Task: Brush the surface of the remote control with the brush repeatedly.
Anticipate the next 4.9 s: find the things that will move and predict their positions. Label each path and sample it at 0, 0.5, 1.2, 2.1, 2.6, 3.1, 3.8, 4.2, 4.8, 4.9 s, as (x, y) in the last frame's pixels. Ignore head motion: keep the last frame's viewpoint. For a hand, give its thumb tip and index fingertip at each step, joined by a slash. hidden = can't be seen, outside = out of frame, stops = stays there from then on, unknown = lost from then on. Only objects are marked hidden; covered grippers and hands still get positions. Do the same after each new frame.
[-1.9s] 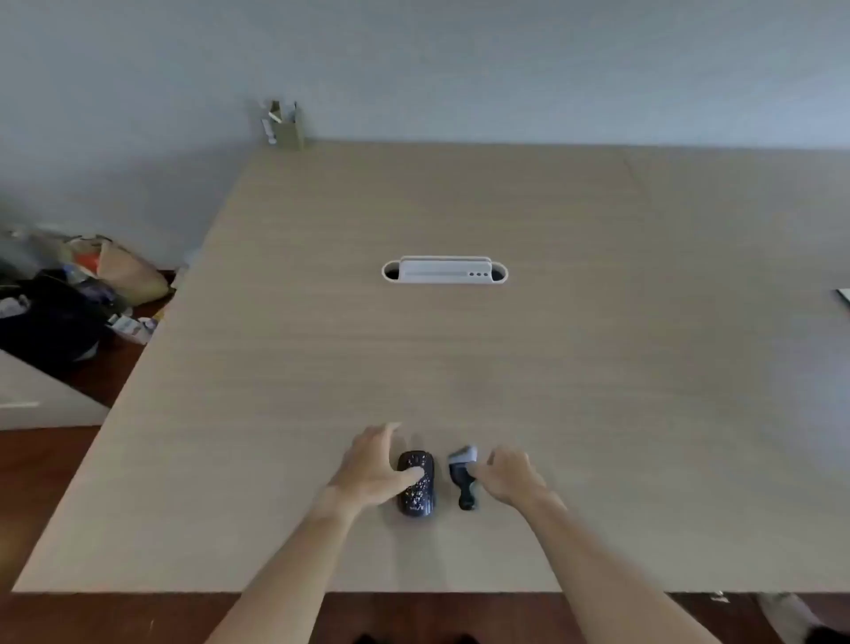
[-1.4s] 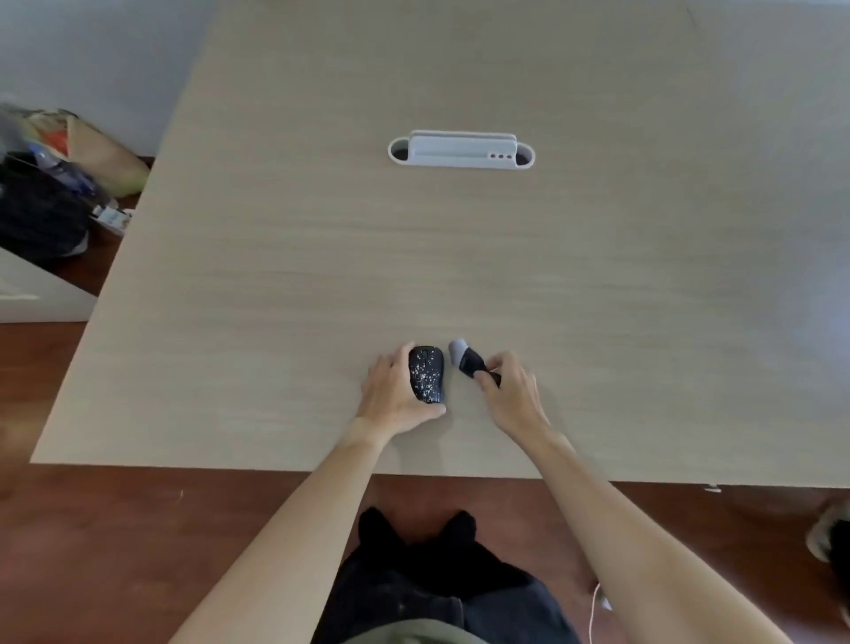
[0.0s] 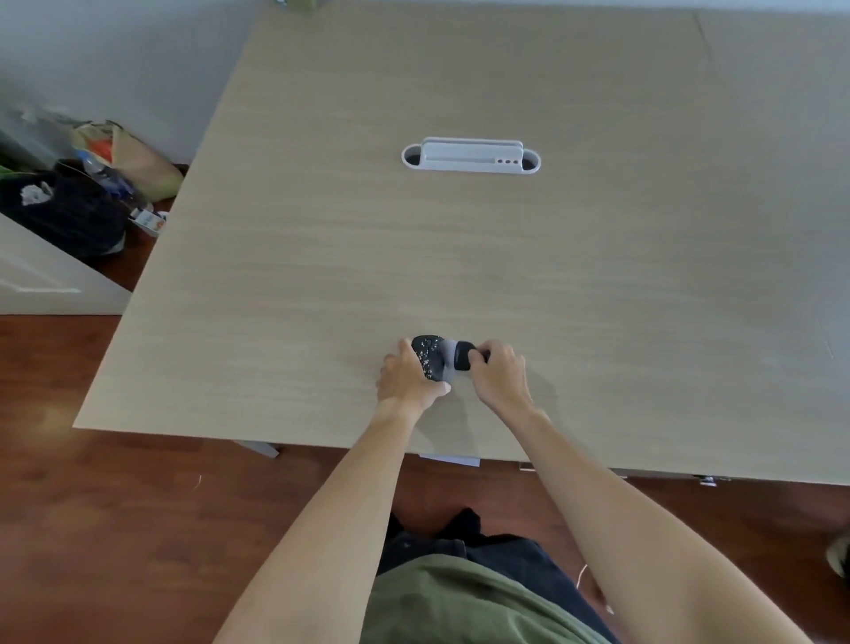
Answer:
black brush with gray bristles: (465, 355) (458, 350) (464, 335) (471, 350) (460, 346) (449, 355) (448, 351) (449, 353) (463, 343) (455, 352)
left hand: (449, 389)/(415, 355) (448, 392)/(420, 356) (446, 391)/(421, 350) (437, 390)/(420, 350) (430, 392)/(423, 342) (430, 394)/(415, 353) (418, 388)/(412, 353) (415, 384)/(416, 352) (403, 371)/(416, 347) (403, 370)/(417, 345)
right hand: (480, 353)/(474, 363) (476, 349)/(471, 361) (482, 334)/(476, 341) (485, 346)/(481, 355) (479, 344)/(470, 349) (467, 353)/(465, 363) (461, 345)/(454, 352) (462, 347)/(456, 354) (477, 339)/(470, 344) (471, 346)/(464, 353)

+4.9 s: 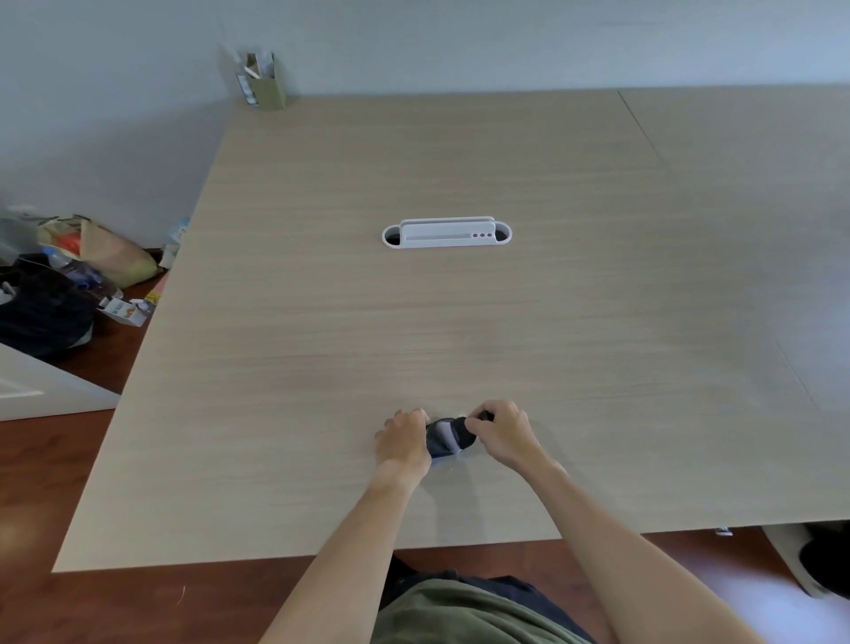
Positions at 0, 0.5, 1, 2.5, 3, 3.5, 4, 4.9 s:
black brush with gray bristles: (464, 432) (472, 425) (458, 417) (443, 425) (441, 426) (454, 410) (450, 407) (445, 414)
left hand: (412, 454)/(422, 425) (457, 453)/(423, 424) (452, 452)/(426, 423) (455, 457)/(409, 413) (446, 458)/(408, 404) (438, 463)/(402, 389) (435, 462)/(409, 384) (446, 449)/(414, 414)
right hand: (478, 422)/(471, 430) (486, 421)/(478, 428) (473, 414)/(466, 418) (459, 419)/(452, 424) (454, 417)/(451, 425) (471, 409)/(475, 419) (464, 402)/(463, 413) (466, 413)/(460, 415)

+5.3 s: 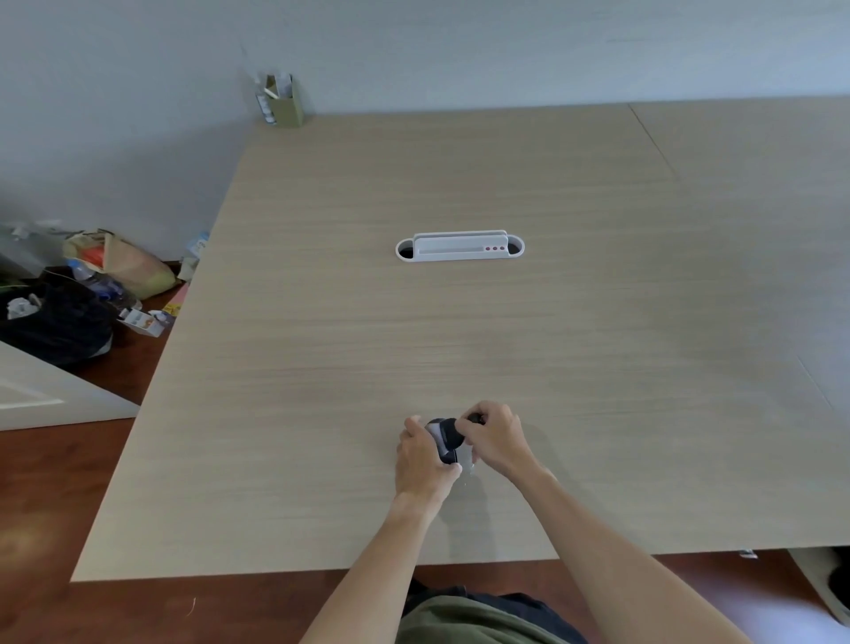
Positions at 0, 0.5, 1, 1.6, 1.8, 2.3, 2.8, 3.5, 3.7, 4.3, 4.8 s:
black brush with gray bristles: (453, 432) (452, 427) (478, 422) (473, 427) (461, 422) (462, 425) (475, 420) (458, 431) (476, 424) (464, 437) (461, 438)
left hand: (457, 467)/(420, 423) (455, 467)/(416, 414) (455, 471)/(428, 427) (450, 468)/(433, 439) (448, 467)/(431, 435) (436, 469)/(431, 424) (441, 470)/(427, 440) (433, 472)/(432, 441) (421, 466)/(430, 431) (464, 466)/(423, 428) (455, 471)/(430, 429)
right hand: (467, 427)/(463, 430) (467, 422)/(468, 431) (494, 421)/(488, 423) (488, 425)/(484, 427) (478, 417)/(474, 420) (475, 416)/(471, 421) (489, 410)/(485, 416) (474, 421)/(470, 425) (491, 414)/(487, 420) (480, 428)/(476, 433) (477, 432)/(473, 435)

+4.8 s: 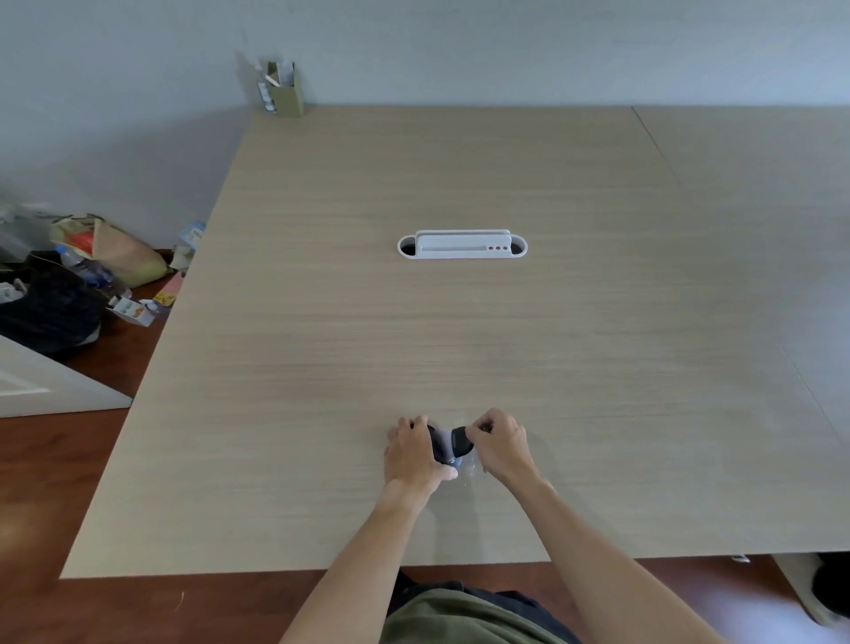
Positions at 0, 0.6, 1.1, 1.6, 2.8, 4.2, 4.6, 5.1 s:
black brush with gray bristles: (462, 440) (469, 431) (462, 437) (447, 441) (447, 437) (468, 449) (466, 444) (458, 417)
left hand: (455, 473)/(430, 429) (445, 487)/(434, 430) (454, 486)/(421, 411) (454, 492)/(413, 411) (454, 498)/(424, 417) (452, 496)/(428, 429) (449, 499)/(430, 432) (449, 497)/(423, 424)
right hand: (479, 434)/(474, 437) (485, 424)/(481, 427) (476, 430)/(474, 434) (458, 435)/(459, 439) (457, 427)/(461, 432) (483, 443)/(482, 444) (480, 438)/(480, 440) (469, 411)/(470, 417)

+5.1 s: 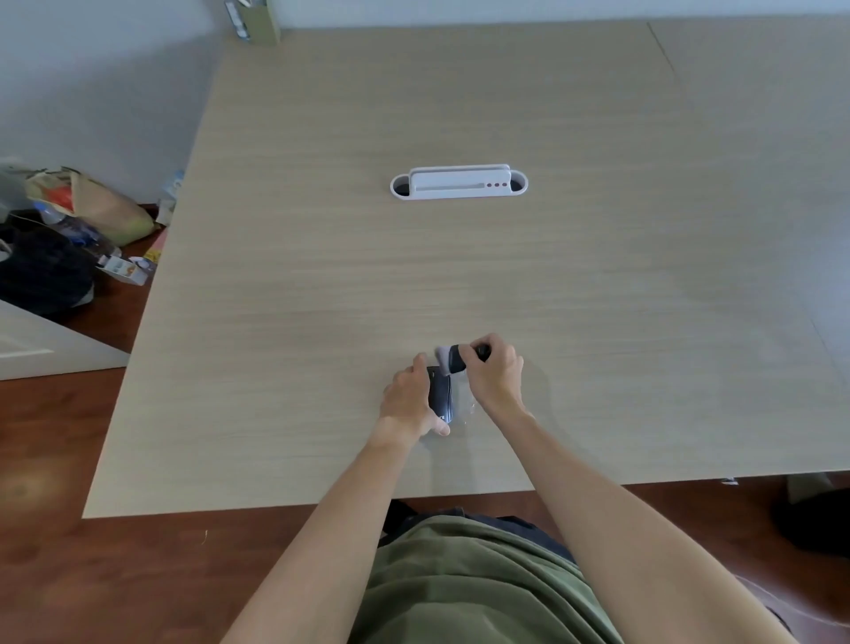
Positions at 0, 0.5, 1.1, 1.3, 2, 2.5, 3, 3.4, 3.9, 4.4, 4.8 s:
black brush with gray bristles: (458, 357) (465, 395) (471, 391) (465, 394) (442, 371) (443, 370) (461, 379) (464, 377) (458, 369) (447, 358) (460, 370)
left hand: (450, 434)/(423, 366) (451, 433)/(424, 364) (450, 435)/(426, 380) (450, 435)/(427, 382) (453, 435)/(411, 353) (450, 434)/(410, 349) (451, 434)/(411, 360) (454, 407)/(420, 388) (442, 413)/(419, 392) (437, 416)/(415, 394) (441, 419)/(414, 398)
right hand: (469, 351)/(469, 356) (482, 390)/(482, 394) (487, 388)/(485, 395) (482, 391)/(486, 402) (455, 365)/(452, 365) (457, 365)/(454, 366) (474, 377)/(471, 379) (475, 375)/(474, 376) (468, 363)/(466, 366) (459, 349)/(456, 353) (474, 362)/(469, 366)

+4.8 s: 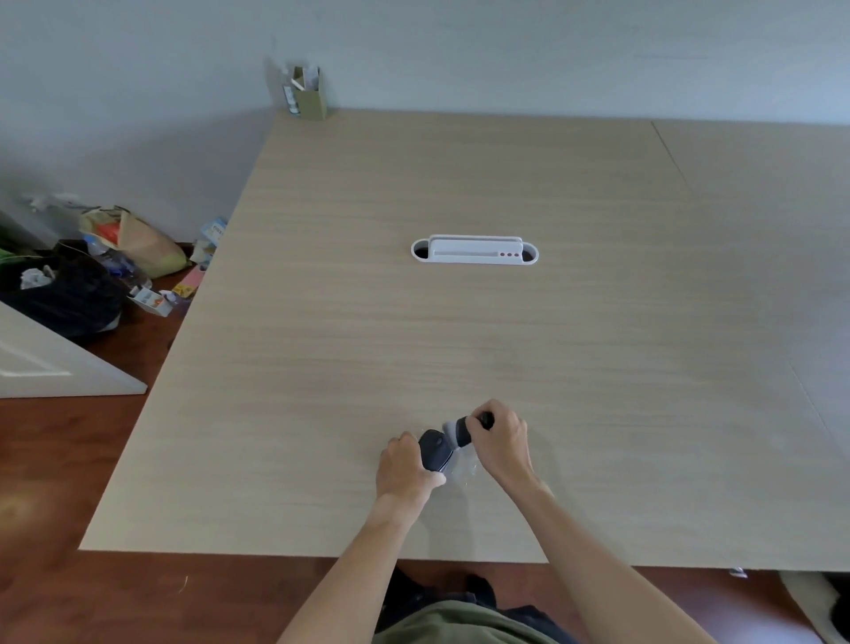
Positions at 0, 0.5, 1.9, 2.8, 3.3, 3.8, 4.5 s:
black brush with gray bristles: (465, 430) (452, 458) (452, 417) (464, 471) (464, 448) (468, 456) (470, 435)
left hand: (442, 478)/(418, 455) (444, 493)/(421, 447) (450, 491)/(411, 442) (422, 506)/(433, 427) (428, 504)/(429, 427) (450, 497)/(434, 424) (459, 490)/(429, 428)
right hand: (479, 424)/(474, 427) (464, 453)/(462, 451) (462, 417)/(460, 419) (476, 477)/(482, 483) (477, 455)/(483, 461) (483, 458)/(487, 463) (485, 433)/(481, 435)

